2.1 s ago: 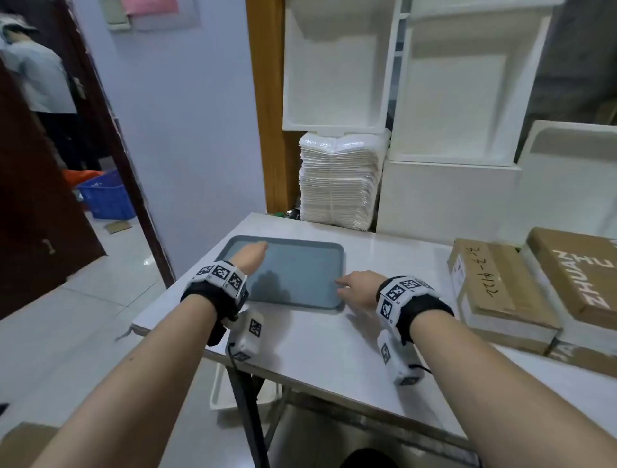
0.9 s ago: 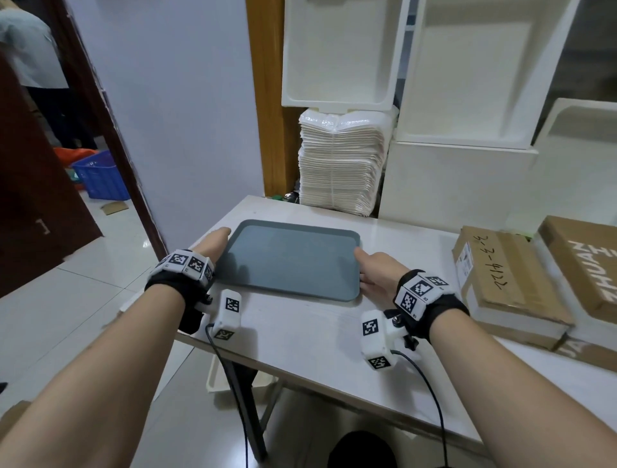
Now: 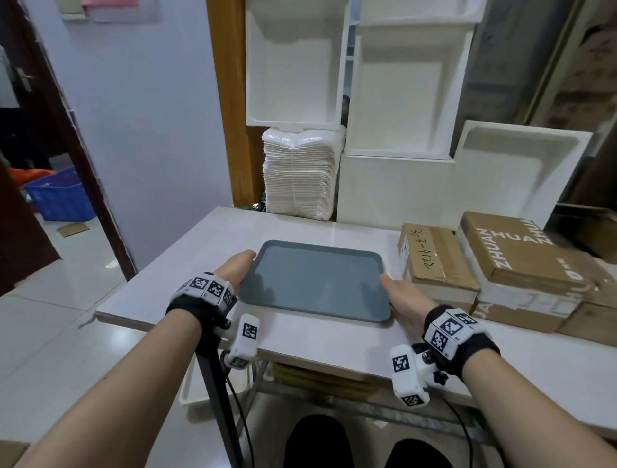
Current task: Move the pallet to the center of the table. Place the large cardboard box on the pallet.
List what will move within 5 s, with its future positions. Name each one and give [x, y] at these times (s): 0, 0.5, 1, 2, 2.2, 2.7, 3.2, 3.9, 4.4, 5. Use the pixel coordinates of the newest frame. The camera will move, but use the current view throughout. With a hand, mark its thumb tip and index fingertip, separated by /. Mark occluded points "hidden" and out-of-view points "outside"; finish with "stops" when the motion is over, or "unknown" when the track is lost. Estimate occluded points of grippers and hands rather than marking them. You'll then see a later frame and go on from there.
gray-blue plastic tray: [317, 280] [338, 293] [343, 299] [346, 305] stops
large ZHUAN cardboard box: [516, 270] [516, 270] [516, 270] [516, 270] [516, 270] [502, 274] [504, 265] [449, 213] [351, 231] [341, 258]
left hand: [254, 256]/[260, 268] [270, 265]/[274, 276] [270, 266]/[280, 279] [459, 223]/[452, 243] [478, 220]/[462, 241] [506, 227]/[510, 247] [509, 212]/[518, 234] [433, 155]/[463, 183] [319, 183]/[345, 211] [303, 220]/[325, 246]
right hand: [379, 271]/[374, 291] [406, 289]/[400, 306] [414, 293]/[402, 313] [567, 235]/[546, 249] [603, 215]/[577, 232] [598, 235]/[578, 259] [603, 221]/[573, 247] [540, 156]/[511, 194] [402, 197]/[392, 224] [387, 239]/[387, 269]

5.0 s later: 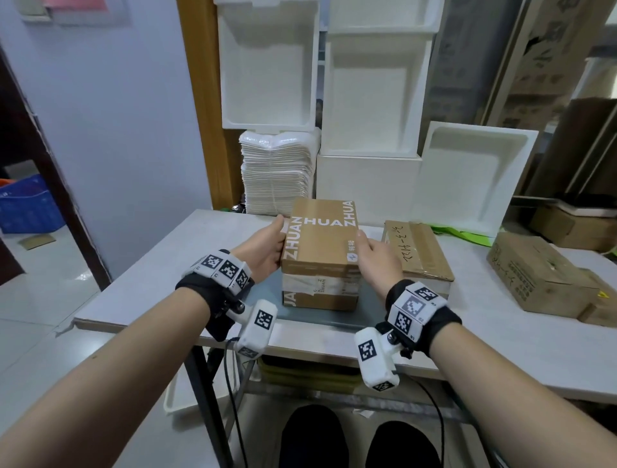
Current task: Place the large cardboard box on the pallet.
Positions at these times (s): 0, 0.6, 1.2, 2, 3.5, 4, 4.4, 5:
left hand: [283, 217]/[305, 241] [286, 212]/[314, 231] [289, 210]/[316, 226] [299, 223]/[304, 238] [254, 192]/[277, 204] [254, 209]/[272, 222] [251, 193]/[264, 212] [255, 203]/[278, 219]
right hand: [363, 232]/[364, 259] [350, 222]/[351, 235] [350, 209]/[348, 220] [360, 211]/[352, 236] [378, 203]/[377, 212] [384, 204]/[373, 217] [385, 205]/[383, 214] [380, 227]/[395, 233]

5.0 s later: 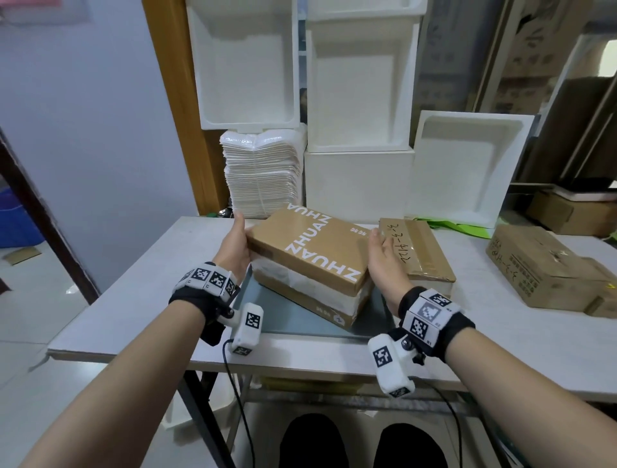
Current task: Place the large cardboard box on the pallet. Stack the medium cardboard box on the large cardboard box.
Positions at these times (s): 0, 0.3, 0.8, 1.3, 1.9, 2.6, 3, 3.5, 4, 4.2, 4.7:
large ZHUAN cardboard box: [310, 263] [314, 264] [316, 265] [318, 272] [317, 274] [317, 274] [316, 275] [289, 258] stops
left hand: [240, 211]/[266, 225] [241, 219]/[277, 233] [241, 219]/[277, 234] [245, 228]/[279, 245] [237, 245]/[276, 254] [239, 254]/[271, 258] [237, 247]/[274, 260] [239, 180]/[254, 200] [345, 164]/[353, 186] [387, 169]/[390, 195] [411, 210]/[396, 233]
right hand: [375, 229]/[391, 234] [377, 215]/[384, 222] [381, 230]/[381, 231] [381, 225]/[379, 233] [392, 232]/[364, 245] [390, 256]/[368, 264] [395, 250]/[364, 263] [431, 210]/[413, 225] [483, 216]/[453, 234] [501, 217]/[472, 237] [481, 236]/[462, 253]

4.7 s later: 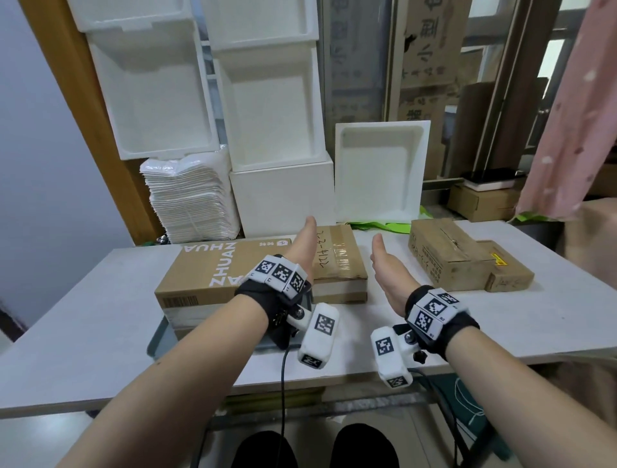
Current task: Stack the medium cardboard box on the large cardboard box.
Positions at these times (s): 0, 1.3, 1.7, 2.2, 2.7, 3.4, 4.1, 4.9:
medium cardboard box with handwritten numbers: [338, 262] [345, 236] [294, 232] [226, 250] [220, 252] [221, 248] [219, 247] [223, 236]
left hand: [312, 218]/[310, 240] [322, 197]/[346, 218] [263, 189]/[290, 209] [185, 202]/[215, 218] [168, 225]/[191, 232] [190, 220]/[213, 234] [149, 198]/[168, 209] [148, 194]/[178, 203]
right hand: [378, 234]/[373, 251] [381, 206]/[362, 224] [329, 203]/[312, 215] [251, 213]/[252, 223] [246, 221]/[250, 231] [263, 208]/[260, 228] [249, 224]/[260, 228] [271, 186]/[283, 191]

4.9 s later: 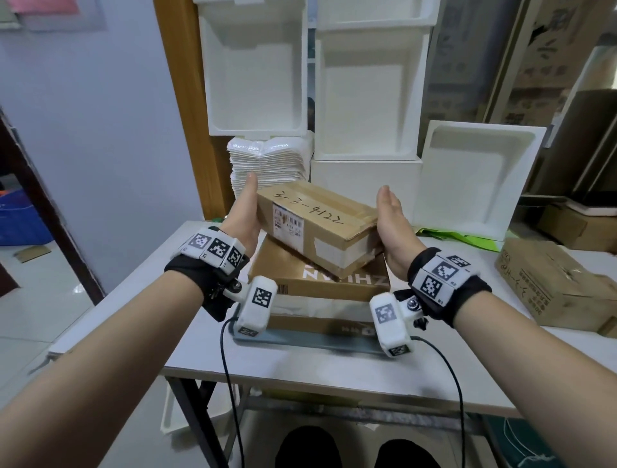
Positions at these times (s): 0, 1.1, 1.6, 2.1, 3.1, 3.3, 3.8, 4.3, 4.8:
left hand: [255, 174]/[280, 187] [247, 180]/[277, 192] [245, 191]/[279, 210] [246, 192]/[276, 208] [218, 213]/[244, 240] [217, 239]/[237, 265] [228, 254]/[244, 280] [273, 254]/[283, 277] [291, 229]/[305, 246]
right hand: [385, 182]/[385, 188] [383, 202]/[398, 207] [393, 182]/[381, 201] [389, 201]/[366, 214] [402, 206]/[373, 223] [419, 229]/[407, 253] [405, 271]/[375, 292] [440, 263]/[406, 287] [460, 240]/[424, 253]

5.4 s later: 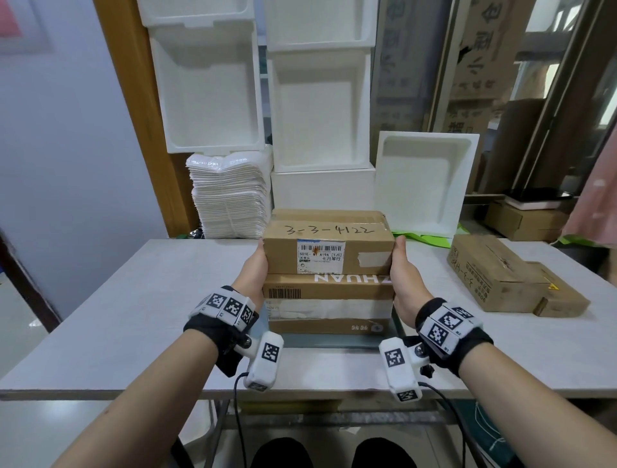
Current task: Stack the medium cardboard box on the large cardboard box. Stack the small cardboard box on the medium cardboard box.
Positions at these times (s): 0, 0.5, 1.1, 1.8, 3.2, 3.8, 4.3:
small plain cardboard box: [495, 273] [495, 273] [495, 273] [495, 273] [490, 238] [434, 181] [342, 197]
left hand: [272, 236]/[291, 249] [247, 220]/[267, 236] [289, 142]/[296, 161] [480, 226]/[471, 243] [474, 219]/[503, 232] [410, 157]/[445, 173] [303, 165]/[318, 195]
right hand: [398, 236]/[367, 254] [408, 230]/[381, 246] [448, 196]/[424, 213] [569, 239]/[531, 256] [550, 229]/[522, 237] [504, 159]/[470, 174] [379, 178]/[362, 199]

